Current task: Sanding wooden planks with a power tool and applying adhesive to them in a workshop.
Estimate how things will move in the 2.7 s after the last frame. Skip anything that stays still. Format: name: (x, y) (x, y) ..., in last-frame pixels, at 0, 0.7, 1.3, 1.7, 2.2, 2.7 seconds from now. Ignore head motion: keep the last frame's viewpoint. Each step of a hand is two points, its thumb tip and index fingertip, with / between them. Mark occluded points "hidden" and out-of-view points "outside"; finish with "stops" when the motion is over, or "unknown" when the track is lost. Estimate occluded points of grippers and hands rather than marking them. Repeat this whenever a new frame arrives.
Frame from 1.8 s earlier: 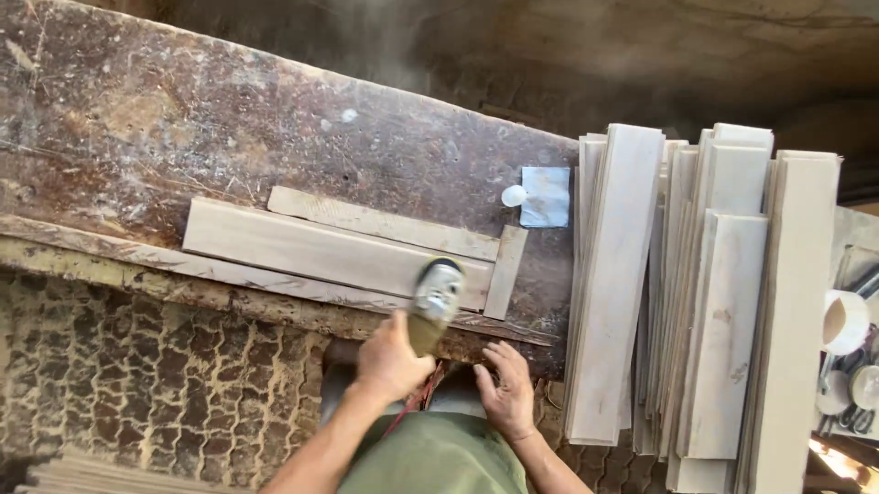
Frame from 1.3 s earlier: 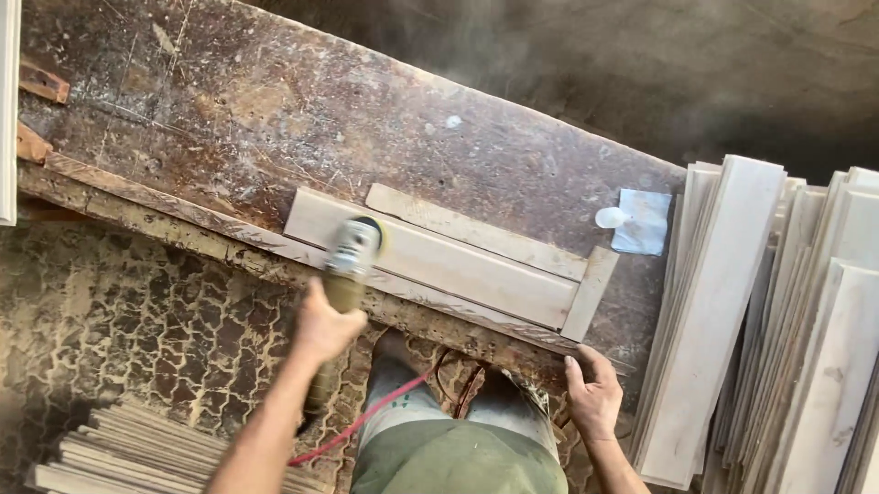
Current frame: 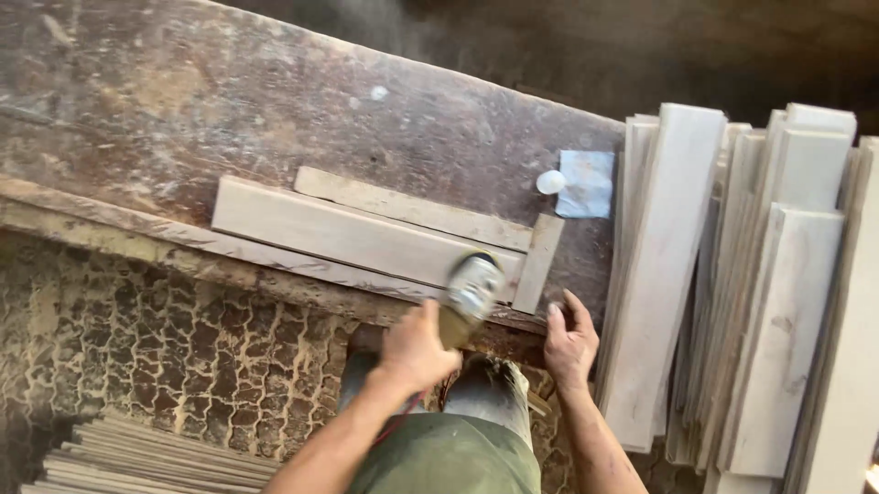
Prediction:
corded disc sander with yellow pad: (463, 305) (192, 247) (478, 319) (278, 266) (352, 291) (378, 300)
left hand: (451, 356)/(436, 318) (211, 289)/(189, 271) (448, 366)/(442, 317) (281, 315)/(260, 289) (350, 342)/(335, 312) (368, 352)/(352, 317)
right hand: (550, 307)/(566, 293) (497, 277)/(516, 258) (548, 276)/(553, 266) (519, 302)/(535, 286) (520, 253)/(533, 238) (509, 264)/(518, 250)

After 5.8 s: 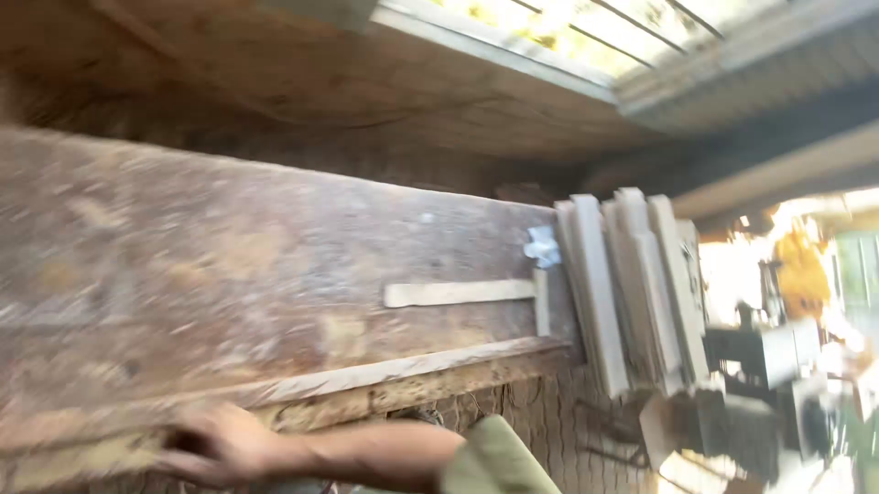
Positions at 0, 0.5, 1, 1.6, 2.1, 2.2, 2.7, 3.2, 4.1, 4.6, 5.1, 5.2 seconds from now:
corded disc sander with yellow pad: hidden hidden (386, 472) (393, 424) (328, 401) (330, 384) (437, 358) (549, 333) (508, 344) (429, 365) (472, 360) (517, 352)
pale wooden plank: (602, 291) (595, 270) (560, 318) (449, 326) (448, 325) (443, 323) (455, 325) (452, 324) (452, 324) (462, 324) (445, 321) (448, 322)
right hand: (211, 410)/(209, 385) (580, 321)/(609, 301) (572, 367)/(588, 323) (475, 352)/(461, 314) (499, 337)/(493, 312) (499, 338)/(497, 312) (531, 354)/(530, 336) (568, 324)/(568, 316) (567, 306)/(563, 298) (537, 311)/(537, 299) (537, 297)/(533, 290) (543, 293)/(537, 289)

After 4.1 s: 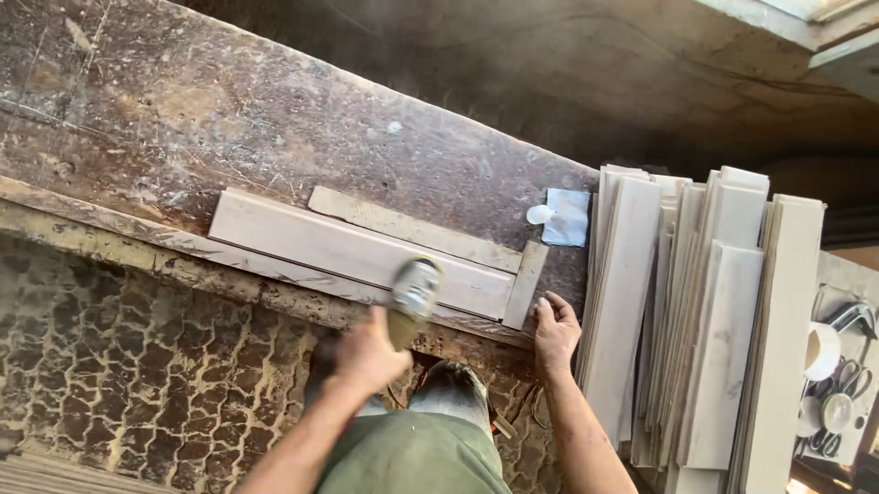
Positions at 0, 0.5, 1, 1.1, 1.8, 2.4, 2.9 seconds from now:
corded disc sander with yellow pad: (409, 305) (288, 279) (362, 303) (429, 323) (193, 269) (475, 341) (203, 248)
left hand: (396, 353)/(381, 323) (290, 328)/(271, 296) (361, 354)/(341, 326) (416, 372)/(403, 335) (221, 316)/(190, 295) (448, 378)/(441, 352) (220, 296)/(199, 276)
right hand: (543, 304)/(547, 294) (498, 294)/(509, 281) (513, 280)/(515, 270) (519, 277)/(519, 270) (499, 285)/(512, 272) (519, 274)/(524, 273) (493, 270)/(499, 264)

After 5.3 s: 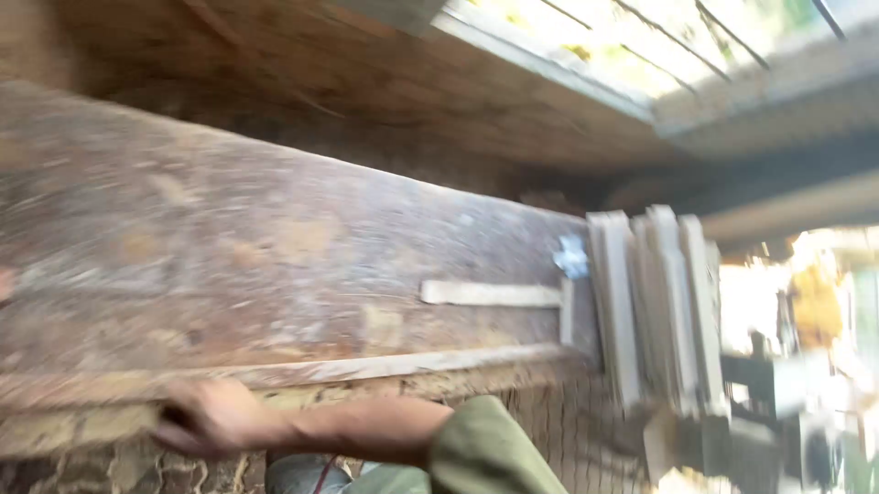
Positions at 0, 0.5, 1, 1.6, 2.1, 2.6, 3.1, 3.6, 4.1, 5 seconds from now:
corded disc sander with yellow pad: hidden hidden outside (407, 418) (390, 378) (557, 346) (421, 366) (551, 346) (485, 354) (574, 355)
pale wooden plank: (622, 309) (627, 294) (621, 317) (493, 329) (499, 329) (502, 331) (501, 331) (483, 331) stops
right hand: (197, 377)/(197, 374) (600, 332)/(630, 317) (611, 366)/(634, 330) (497, 357)/(483, 321) (533, 350)/(531, 333) (583, 377)/(581, 362) (560, 339)/(561, 328) (581, 337)/(580, 329) (562, 353)/(557, 352) (587, 371)/(575, 362)

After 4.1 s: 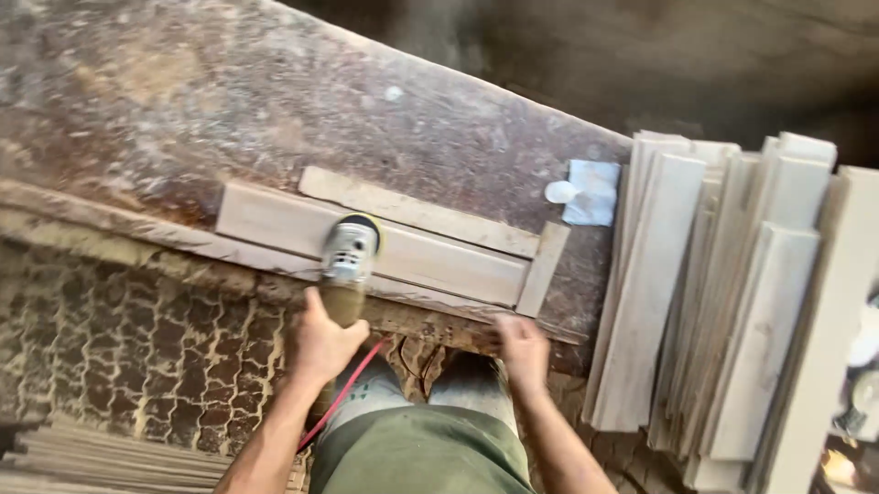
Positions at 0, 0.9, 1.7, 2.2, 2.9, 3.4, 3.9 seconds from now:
corded disc sander with yellow pad: (346, 272) (501, 327) (321, 286) (407, 311) (430, 319) (332, 304) (318, 303)
left hand: (369, 326)/(337, 296) (479, 370)/(458, 336) (336, 344)/(306, 318) (396, 363)/(377, 329) (423, 374)/(404, 341) (337, 356)/(313, 330) (337, 358)/(306, 332)
right hand: (491, 319)/(493, 317) (515, 356)/(511, 339) (514, 274)/(515, 268) (515, 276)/(518, 272) (515, 275)/(516, 272) (519, 274)/(520, 270) (505, 268)/(503, 267)

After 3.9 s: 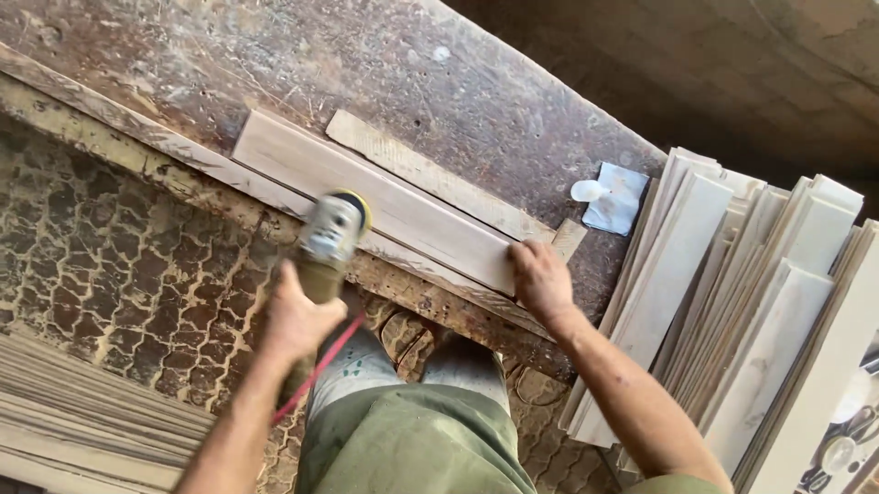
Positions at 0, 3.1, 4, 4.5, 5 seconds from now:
corded disc sander with yellow pad: (325, 250) (205, 241) (193, 201) (189, 164) (174, 171)
pale wooden plank: (378, 203) hidden outside stops
pale wooden plank: (652, 305) (627, 309) (404, 221) (392, 212) (362, 198)
left hand: (336, 310)/(308, 279) (225, 309)/(196, 260) (215, 251)/(195, 221) (213, 216)/(183, 189) (196, 223)/(164, 200)
right hand: (517, 257)/(514, 256) (571, 359)/(620, 346) (419, 252)/(419, 220) (396, 245)/(412, 205) (440, 260)/(459, 231)

